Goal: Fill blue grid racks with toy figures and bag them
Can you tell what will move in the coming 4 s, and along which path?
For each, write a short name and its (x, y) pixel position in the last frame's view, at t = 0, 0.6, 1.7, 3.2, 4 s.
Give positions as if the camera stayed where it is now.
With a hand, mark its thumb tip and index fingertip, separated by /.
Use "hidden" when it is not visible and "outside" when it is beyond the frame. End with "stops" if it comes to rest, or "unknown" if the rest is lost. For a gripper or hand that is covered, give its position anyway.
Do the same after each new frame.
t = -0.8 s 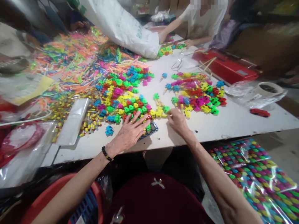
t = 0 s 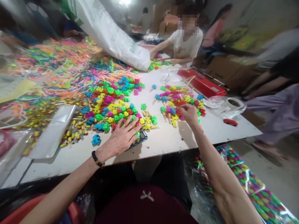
blue grid rack of toy figures: (135, 132) (135, 132) (135, 132) (135, 132) (128, 134)
green toy figure: (138, 134) (138, 134) hidden hidden (132, 144)
magenta toy figure: (179, 113) (162, 122) (142, 134) hidden (137, 143)
yellow toy figure: (148, 121) (148, 121) (148, 121) (146, 131) (142, 141)
left hand: (137, 135)/(142, 125) (136, 135)/(141, 126) (139, 137)/(146, 128) (143, 133)/(149, 124) (118, 153)/(115, 142)
right hand: (180, 108)/(177, 108) (166, 130)/(169, 133) (142, 138)/(141, 138) (146, 136)/(145, 137) (143, 117)/(141, 114)

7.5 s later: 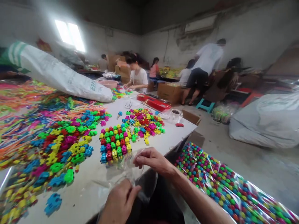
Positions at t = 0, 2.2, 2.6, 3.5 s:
clear plastic bag: (128, 177) (112, 105) (115, 116) (113, 123)
right hand: (136, 160)/(134, 165) (122, 90)/(122, 89) (126, 112)/(127, 111) (125, 124)/(127, 128)

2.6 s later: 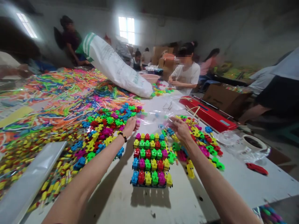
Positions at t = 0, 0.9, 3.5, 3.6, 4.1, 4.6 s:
blue grid rack of toy figures: (150, 162) (150, 162) outside outside outside outside
green toy figure: (155, 179) (155, 179) hidden outside outside outside
magenta toy figure: (162, 179) (162, 179) hidden outside outside outside
yellow toy figure: (169, 180) (169, 180) outside outside outside outside
clear plastic bag: (156, 121) (152, 131) (143, 191) (145, 193) (144, 204) (147, 208)
left hand: (138, 114)/(138, 116) (133, 133)/(136, 137) outside outside outside outside
right hand: (172, 121)/(172, 118) (167, 138)/(167, 143) outside outside outside outside

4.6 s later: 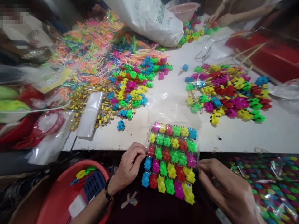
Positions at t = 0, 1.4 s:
blue grid rack of toy figures: (171, 161) (188, 117)
clear plastic bag: (172, 128) (203, 96)
left hand: (143, 152)/(145, 157) (169, 13)/(154, 36)
right hand: (199, 170)/(197, 169) outside

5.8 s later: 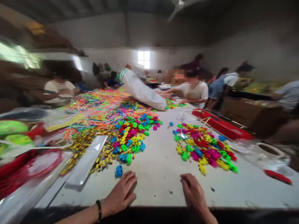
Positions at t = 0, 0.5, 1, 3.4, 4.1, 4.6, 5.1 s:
pile of colorful toy figures: (132, 135) (132, 135) (134, 136) (139, 135) (136, 134) (138, 140) (141, 143)
right hand: (184, 181)/(182, 181) (160, 118)/(161, 115) (146, 130)/(145, 125) (138, 108)/(139, 109) (138, 125)/(139, 128) (143, 126)/(143, 127) (155, 119)/(158, 119)

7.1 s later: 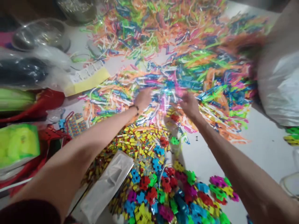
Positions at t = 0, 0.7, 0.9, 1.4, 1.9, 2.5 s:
yellow toy figure: hidden (170, 116) (171, 116) (167, 119) (175, 136) hidden
left hand: (150, 94)/(153, 94) (162, 119)/(160, 103) (158, 114)/(161, 103) (155, 103)/(159, 96) (152, 98)/(153, 95) (157, 109)/(157, 108)

